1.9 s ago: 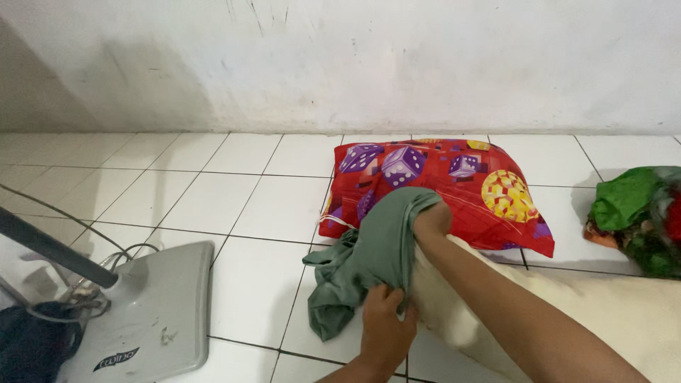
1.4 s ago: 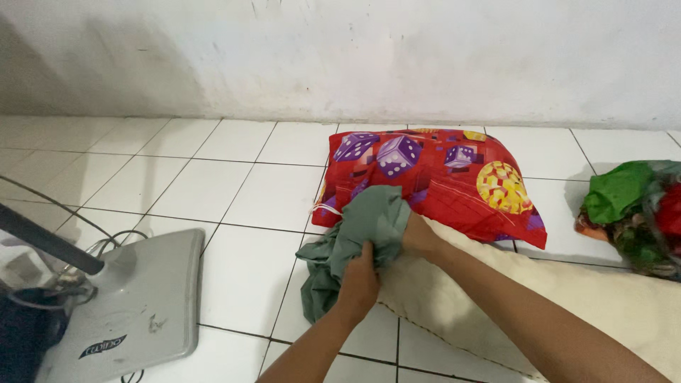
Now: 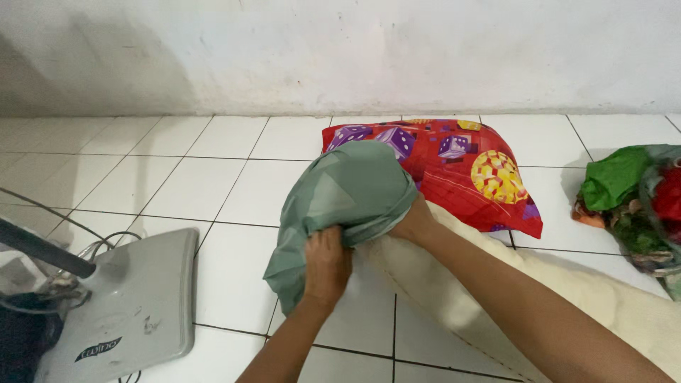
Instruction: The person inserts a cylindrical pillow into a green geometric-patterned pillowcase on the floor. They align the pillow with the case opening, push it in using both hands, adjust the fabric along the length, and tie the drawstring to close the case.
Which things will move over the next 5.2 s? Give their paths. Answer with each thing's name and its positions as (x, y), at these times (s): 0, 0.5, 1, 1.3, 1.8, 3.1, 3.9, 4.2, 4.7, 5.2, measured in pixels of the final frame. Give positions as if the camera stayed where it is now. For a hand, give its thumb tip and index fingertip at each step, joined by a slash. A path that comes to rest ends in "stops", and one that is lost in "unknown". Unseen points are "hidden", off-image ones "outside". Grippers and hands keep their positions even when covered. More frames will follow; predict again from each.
green triangle-patterned pillowcase: (338, 207) (335, 199) (359, 208) (336, 184) (320, 188) (354, 176) (352, 174) (356, 169) (362, 163) (367, 172)
cream cylindrical bolster pillow: (490, 293) (453, 301) (461, 288) (451, 298) (434, 301) (436, 295) (430, 277) (428, 281) (441, 282) (474, 282)
left hand: (350, 247)/(347, 227) (334, 251)/(334, 241) (397, 289)/(381, 291) (413, 190)/(396, 185) (382, 161)/(384, 158) (418, 205)/(426, 195) (330, 220)/(328, 217) (329, 214)/(326, 215) (357, 202)/(359, 201) (431, 270)/(419, 271)
right hand: (372, 208)/(370, 182) (382, 197)/(381, 167) (417, 180)/(413, 172) (380, 202)/(387, 186) (348, 227)/(349, 200) (375, 195)/(371, 176) (383, 175)/(371, 160) (396, 198)/(388, 186) (385, 224)/(390, 199) (416, 172)/(424, 162)

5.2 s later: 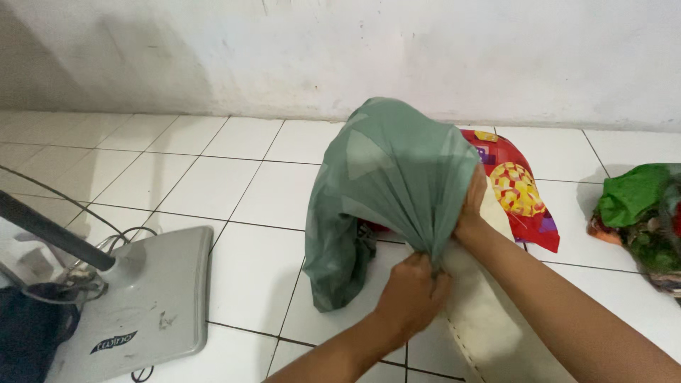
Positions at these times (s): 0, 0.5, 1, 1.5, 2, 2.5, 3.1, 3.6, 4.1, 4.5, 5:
green triangle-patterned pillowcase: (381, 179) (369, 160) (309, 208) (317, 193) (360, 178) (364, 174) (396, 131) (363, 136) (326, 159) (313, 180) (336, 196)
cream cylindrical bolster pillow: (484, 293) (459, 283) (426, 303) (425, 301) (450, 294) (428, 281) (461, 247) (447, 257) (418, 284) (429, 279) (459, 272)
left hand: (442, 279)/(430, 278) (431, 195)/(403, 179) (382, 156)/(374, 173) (396, 187)/(393, 179) (431, 241)/(448, 225) (328, 240)/(317, 224) (382, 241)/(372, 208) (403, 217)/(379, 195) (367, 214)/(368, 210) (396, 217)/(384, 196) (434, 245)/(418, 216)
right hand: (429, 180)/(437, 170) (381, 208)/(390, 182) (375, 243)/(367, 213) (384, 239)/(381, 220) (388, 218)/(392, 195) (406, 200)/(418, 175) (430, 119)/(453, 94) (395, 152)/(418, 116) (380, 239)/(409, 183) (385, 249)/(404, 199) (407, 224)/(429, 204)

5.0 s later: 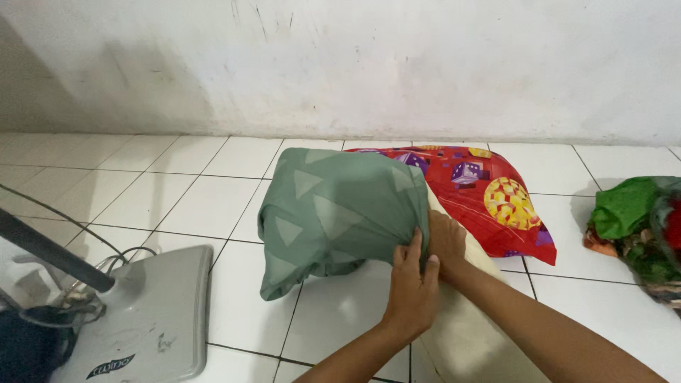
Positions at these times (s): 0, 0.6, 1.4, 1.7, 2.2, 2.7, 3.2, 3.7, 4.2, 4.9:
green triangle-patterned pillowcase: (335, 213) (308, 229) (295, 253) (321, 237) (348, 210) (359, 225) (342, 240) (314, 262) (318, 253) (306, 245)
cream cylindrical bolster pillow: (458, 287) (499, 247) (496, 254) (505, 260) (455, 287) (460, 290) (470, 260) (466, 276) (431, 263) (466, 252)
left hand: (433, 261)/(416, 233) (379, 196)/(344, 190) (406, 183)/(396, 199) (459, 208)/(437, 226) (380, 264)/(364, 242) (408, 305)/(413, 292) (430, 237)/(413, 232) (404, 208)/(393, 205) (393, 203)/(380, 199) (406, 181)/(398, 188)
right hand: (405, 240)/(426, 220) (400, 246)/(385, 226) (382, 272)/(385, 273) (379, 260)/(379, 257) (385, 225)/(387, 214) (396, 219)/(401, 203) (387, 256)/(387, 231) (378, 289)/(375, 253) (431, 277)/(427, 234) (388, 253)/(387, 224)

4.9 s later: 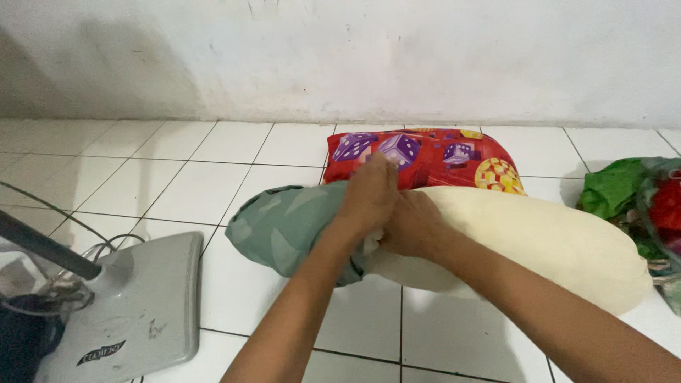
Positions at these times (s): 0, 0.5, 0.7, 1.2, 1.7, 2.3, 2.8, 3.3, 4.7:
green triangle-patterned pillowcase: (298, 229) (345, 203) (334, 199) (348, 201) (347, 188) (306, 235) (305, 248) (302, 250) (303, 234)
cream cylindrical bolster pillow: (458, 234) (458, 261) (433, 286) (425, 255) (422, 256) (412, 269) (417, 290) (415, 286) (411, 300)
left hand: (398, 163)/(390, 171) (529, 249)/(504, 252) (461, 235)/(448, 233) (334, 245)/(315, 240) (339, 235)/(333, 215) (349, 222)/(342, 217) (422, 236)/(412, 226) (371, 260)/(364, 242) (411, 245)/(409, 221)
right hand: (381, 236)/(380, 207) (380, 231)/(380, 213) (378, 221)/(376, 205) (382, 187)/(378, 182) (415, 198)/(410, 186) (396, 258)/(388, 229) (393, 254)/(387, 239) (401, 233)/(395, 241) (389, 267)/(385, 255)

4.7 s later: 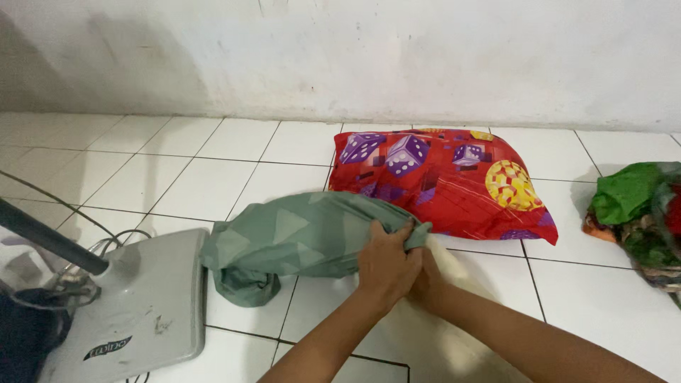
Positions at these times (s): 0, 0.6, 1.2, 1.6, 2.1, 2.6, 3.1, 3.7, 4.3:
green triangle-patterned pillowcase: (306, 236) (310, 268) (336, 236) (335, 224) (322, 214) (337, 221) (331, 238) (330, 236) (327, 233)
cream cylindrical bolster pillow: (415, 303) (420, 295) (417, 297) (416, 282) (409, 273) (418, 276) (417, 284) (423, 291) (429, 280)
left hand: (418, 248)/(415, 223) (382, 286)/(389, 260) (363, 306)/(347, 301) (347, 265)/(359, 269) (360, 241)/(370, 239) (432, 277)/(426, 281) (440, 298)/(427, 284) (395, 285)/(393, 285) (393, 264)/(393, 266)
right hand: (392, 269)/(388, 256) (389, 257)/(389, 230) (411, 237)/(417, 216) (398, 227)/(416, 200) (394, 295)/(401, 237) (388, 269)/(386, 245) (374, 254)/(376, 221) (401, 298)/(407, 254) (435, 289)/(439, 261)

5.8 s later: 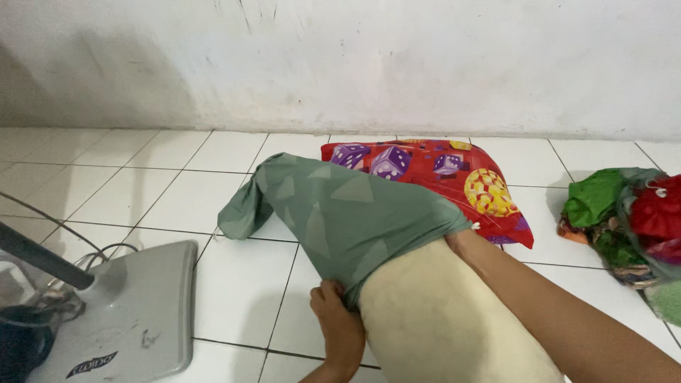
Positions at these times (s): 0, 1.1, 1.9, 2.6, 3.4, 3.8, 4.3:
green triangle-patterned pillowcase: (346, 216) (337, 217) (310, 205) (296, 256) (301, 246) stops
cream cylindrical bolster pillow: (415, 277) (434, 265) (436, 260) (427, 272) (428, 275) (429, 273) (426, 266)
left hand: (342, 309)/(338, 283) (408, 314)/(411, 270) (413, 218)/(439, 181) (333, 255)/(326, 230) (391, 242)/(378, 238) (374, 259)/(378, 249) (390, 297)/(386, 284)
right hand: (427, 201)/(415, 202) (424, 209)/(409, 219) (422, 246)/(430, 237) (473, 232)/(469, 239) (455, 241)/(445, 236) (470, 222)/(463, 226) (463, 209)/(455, 202)

